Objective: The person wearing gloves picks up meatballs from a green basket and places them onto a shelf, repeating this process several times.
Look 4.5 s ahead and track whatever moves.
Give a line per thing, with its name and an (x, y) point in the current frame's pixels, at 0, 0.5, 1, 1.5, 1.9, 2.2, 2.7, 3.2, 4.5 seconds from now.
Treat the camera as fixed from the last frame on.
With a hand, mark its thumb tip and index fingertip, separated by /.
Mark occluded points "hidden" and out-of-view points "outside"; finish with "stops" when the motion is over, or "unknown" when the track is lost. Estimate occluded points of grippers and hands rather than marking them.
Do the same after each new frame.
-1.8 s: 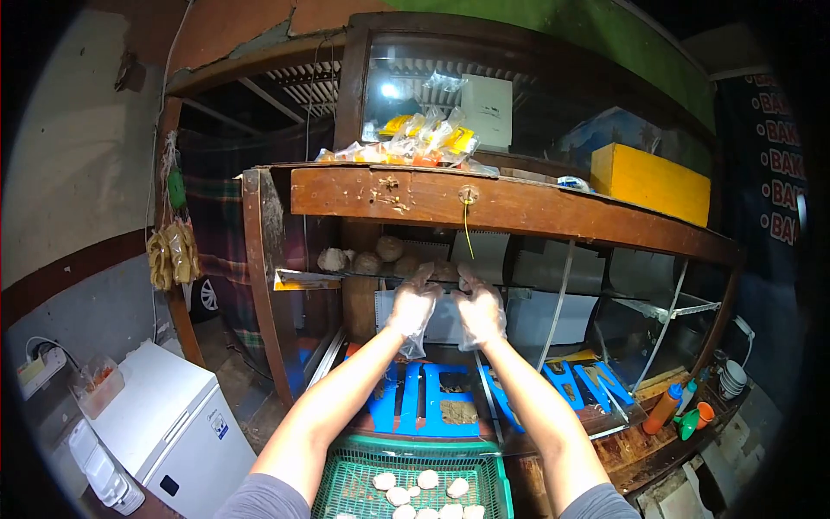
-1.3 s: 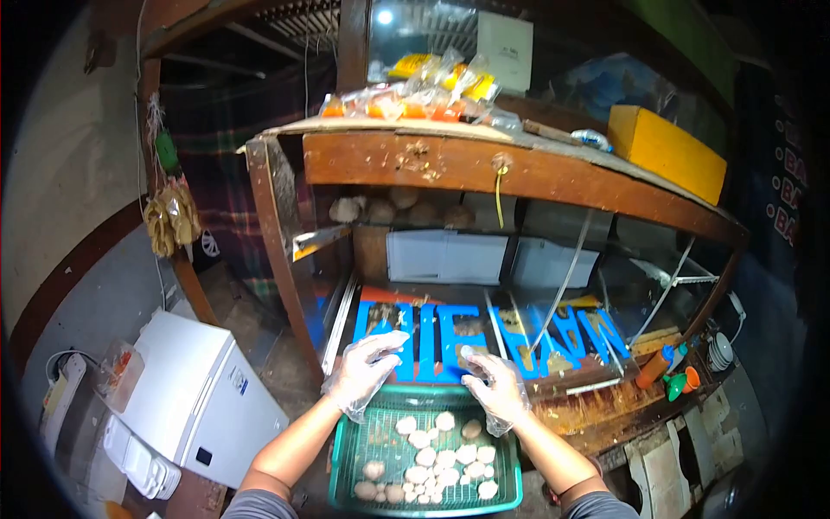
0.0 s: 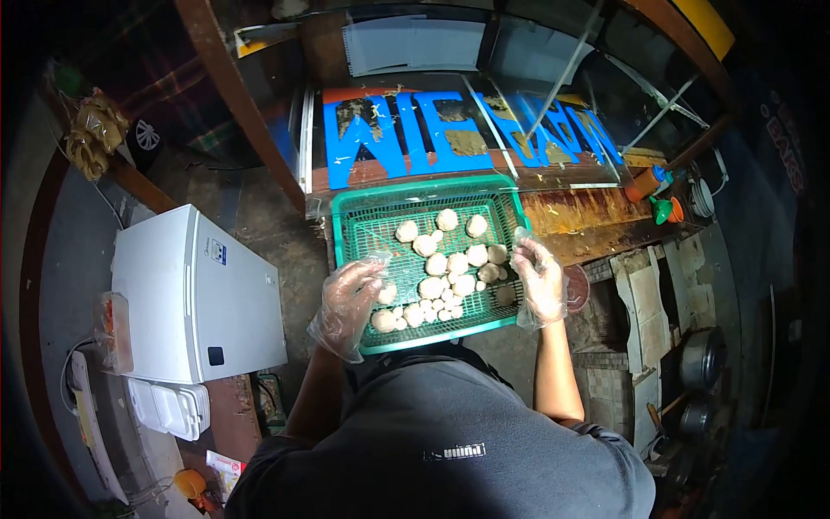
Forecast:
large pale meatball: (407, 231) (407, 231) (407, 231) (407, 231) (407, 231) (408, 231) (403, 231) (410, 233) (494, 253)
left hand: (377, 284)/(381, 268) (436, 259)/(435, 242) (430, 260)/(420, 246) (406, 241)/(394, 227) (400, 239)/(390, 225) (402, 236)/(394, 221) (402, 236)/(399, 228) (409, 240)/(407, 229) (493, 269)/(488, 242)
right hand: (518, 257)/(522, 242) (526, 246)/(522, 226) (495, 238)/(487, 214) (448, 243)/(441, 210) (434, 240)/(432, 209) (426, 238)/(421, 210) (411, 238)/(408, 217) (418, 246)/(417, 225) (506, 260)/(499, 244)

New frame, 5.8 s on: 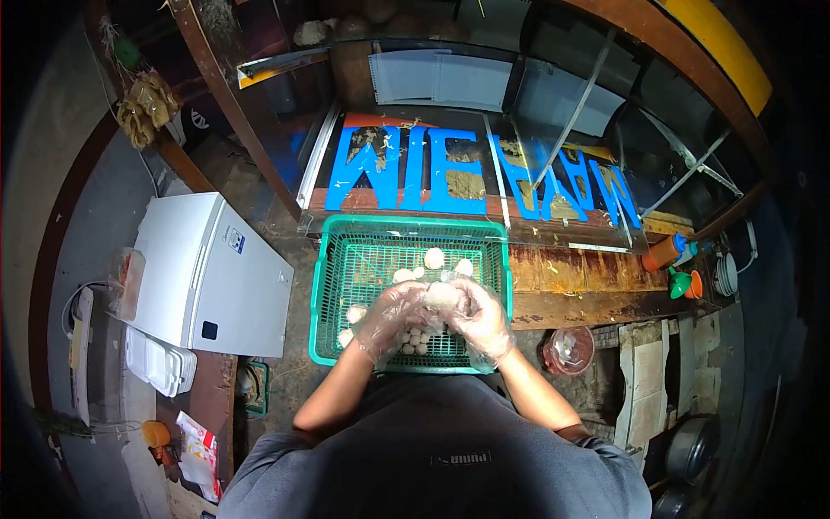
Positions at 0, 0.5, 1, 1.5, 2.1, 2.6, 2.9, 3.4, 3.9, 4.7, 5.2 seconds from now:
large pale meatball: (442, 296) (441, 293) (454, 230) (490, 122) (502, 42) (501, 40) (498, 42) hidden hidden hidden hidden
left hand: (422, 293)/(433, 292) (420, 308)/(424, 290) (434, 242)/(442, 220) (473, 133)/(474, 116) (495, 44)/(493, 38) (489, 43)/(488, 39) (493, 50)/(485, 40) (463, 59)/(464, 40) (414, 196)/(416, 168) (384, 285)/(387, 270) (376, 294)/(380, 276)
right hand: (447, 313)/(449, 287) (442, 309)/(446, 284) (457, 247)/(467, 220) (488, 138)/(500, 113) (501, 42)/(508, 36) (497, 53)/(500, 41) (491, 57)/(500, 41) (503, 80)/(515, 48) (487, 191)/(502, 155) (453, 299)/(461, 279) (427, 314)/(438, 295)

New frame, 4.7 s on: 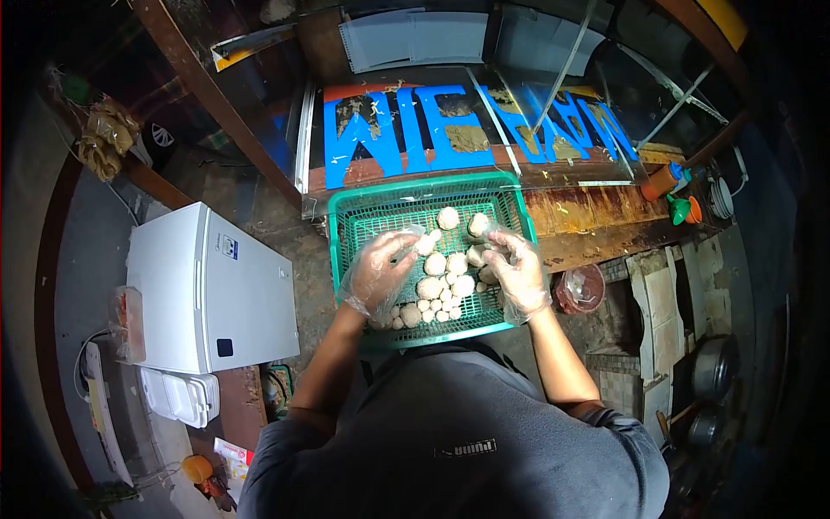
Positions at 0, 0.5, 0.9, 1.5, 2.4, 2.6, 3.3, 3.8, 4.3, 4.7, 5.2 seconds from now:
large pale meatball: (424, 244) (424, 244) (424, 244) (424, 244) (416, 239) (416, 238) (436, 216) (449, 257) (481, 291) (464, 269) (464, 253)
left hand: (413, 255)/(413, 239) (403, 267)/(402, 247) (404, 264)/(402, 243) (417, 253)/(409, 236) (416, 242)/(412, 229) (413, 244)/(412, 231) (429, 229)/(427, 210) (438, 275)/(439, 249) (469, 304)/(473, 283) (453, 281)/(456, 262) (452, 266)/(453, 246)
right hand: (487, 255)/(490, 233) (460, 276)/(465, 255) (462, 263)/(464, 238) (440, 244)/(429, 222) (421, 245)/(415, 231) (421, 246)/(412, 228) (445, 231)/(442, 199) (461, 274)/(455, 243) (493, 304)/(481, 276) (477, 282)/(471, 255) (469, 272)/(465, 235)

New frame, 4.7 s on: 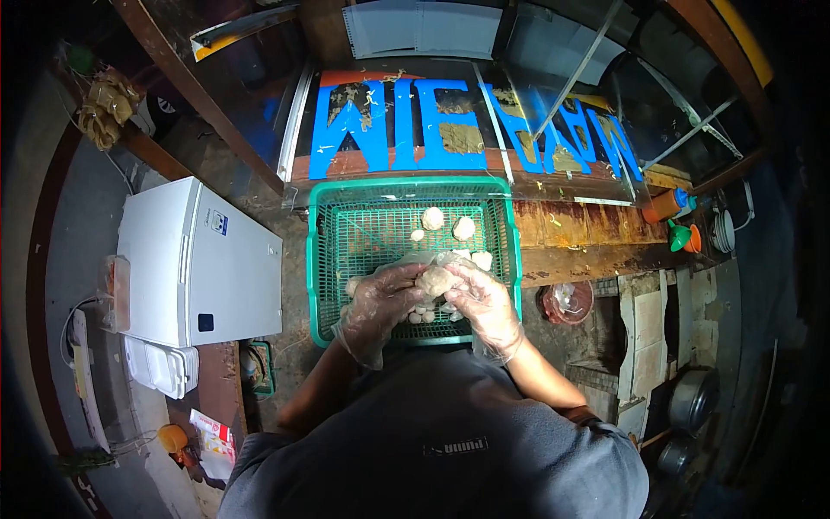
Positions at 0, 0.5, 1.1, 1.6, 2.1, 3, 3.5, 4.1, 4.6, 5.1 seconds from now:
large pale meatball: (436, 279) (438, 262) (442, 261) (444, 253) (458, 184) (494, 4) outside outside hidden hidden
left hand: (420, 293)/(428, 271) (422, 276)/(427, 254) (425, 281)/(430, 256) (423, 264)/(421, 255) (449, 198)/(449, 169) (487, 10)/outside outside outside (480, 11)/outside (475, 44)/(471, 20)
right hand: (447, 295)/(445, 265) (441, 283)/(441, 243) (444, 277)/(449, 248) (447, 275)/(455, 242) (461, 208)/(475, 178) (497, 17)/outside outside outside (502, 26)/outside (506, 55)/(521, 24)

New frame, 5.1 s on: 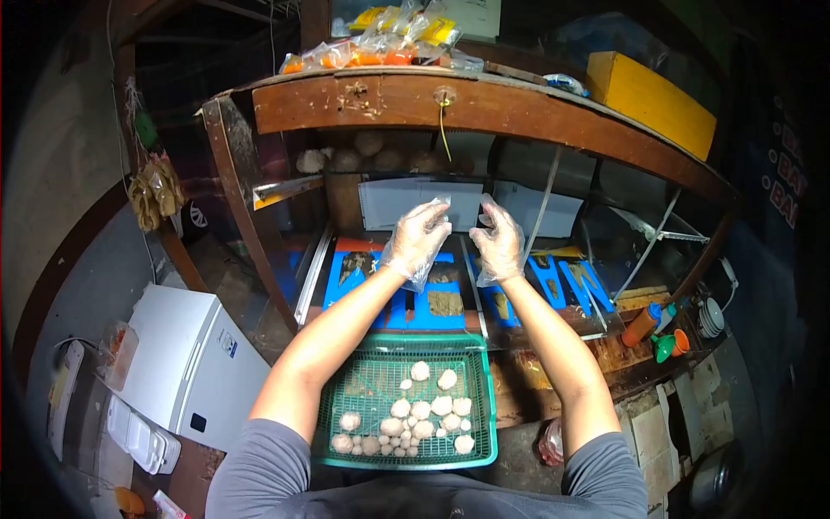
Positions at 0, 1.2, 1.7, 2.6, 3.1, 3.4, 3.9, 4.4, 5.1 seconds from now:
large pale meatball: (442, 405) (442, 405) (442, 405) (438, 405) (438, 404) (437, 403) (433, 382) (417, 382) (406, 417)
left hand: (447, 226)/(446, 206) (410, 380)/(413, 360) (425, 409)/(429, 391) (432, 410)/(439, 393) (432, 407)/(435, 398) (431, 406)/(437, 395) (429, 389)/(430, 370) (405, 390)/(409, 374) (396, 426)/(402, 411)
right hand: (473, 231)/(484, 203) (440, 386)/(439, 363) (453, 406)/(446, 391) (445, 412)/(449, 405) (446, 408)/(448, 405) (443, 409)/(441, 395) (436, 393)/(437, 371) (422, 398)/(427, 371) (413, 428)/(416, 407)

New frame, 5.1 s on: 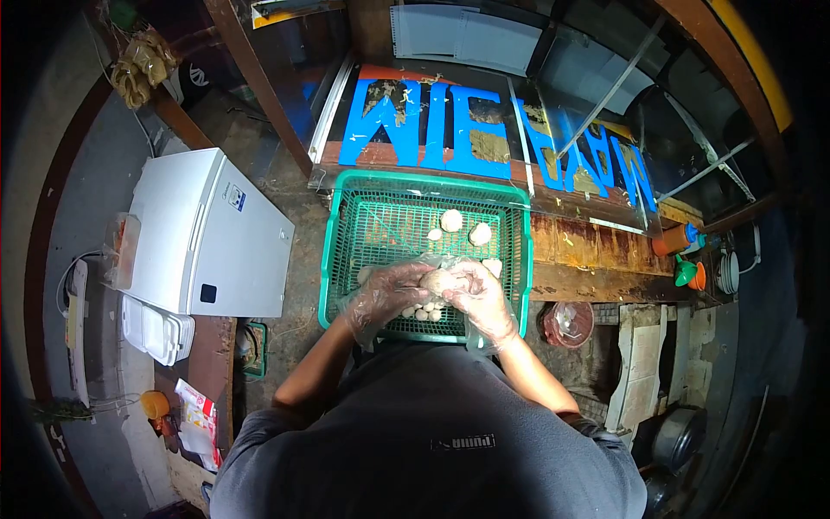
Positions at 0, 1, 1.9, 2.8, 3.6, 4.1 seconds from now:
large pale meatball: (437, 280) (431, 274) (439, 272) (434, 276) (444, 274) (492, 203)
left hand: (429, 294)/(436, 274) (418, 280)/(425, 259) (419, 288)/(425, 270) (416, 287)/(423, 266) (424, 287)/(428, 265) (469, 212)/(475, 184)
right hand: (446, 296)/(451, 270) (444, 293)/(448, 260) (448, 287)/(452, 265) (446, 294)/(446, 263) (446, 295)/(453, 259) (490, 226)/(502, 188)

